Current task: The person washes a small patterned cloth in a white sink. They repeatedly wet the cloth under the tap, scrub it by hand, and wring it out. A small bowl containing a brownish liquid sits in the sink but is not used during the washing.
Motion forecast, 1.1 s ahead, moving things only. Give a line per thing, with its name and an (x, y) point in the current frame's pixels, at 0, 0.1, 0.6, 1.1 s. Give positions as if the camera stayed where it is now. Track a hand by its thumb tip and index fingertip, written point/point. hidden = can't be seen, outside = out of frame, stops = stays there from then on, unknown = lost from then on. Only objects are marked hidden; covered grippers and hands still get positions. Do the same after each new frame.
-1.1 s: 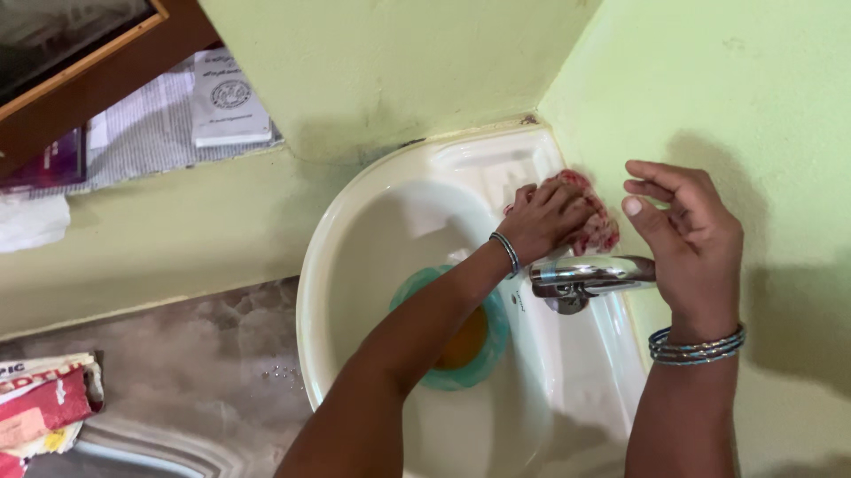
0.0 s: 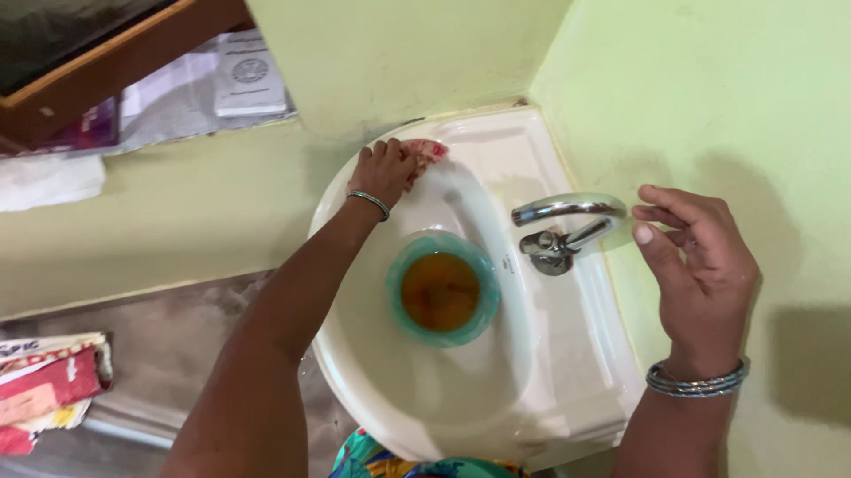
small red and pink patterned cloth: (418, 158) (407, 179) (370, 199) (415, 107)
left hand: (406, 178)/(411, 161) (399, 183)/(400, 172) (358, 175)/(367, 185) (355, 109)/(352, 90)
right hand: (636, 226)/(649, 192) (601, 230)/(608, 195) (400, 179)/(395, 122) (486, 46)/(487, 46)

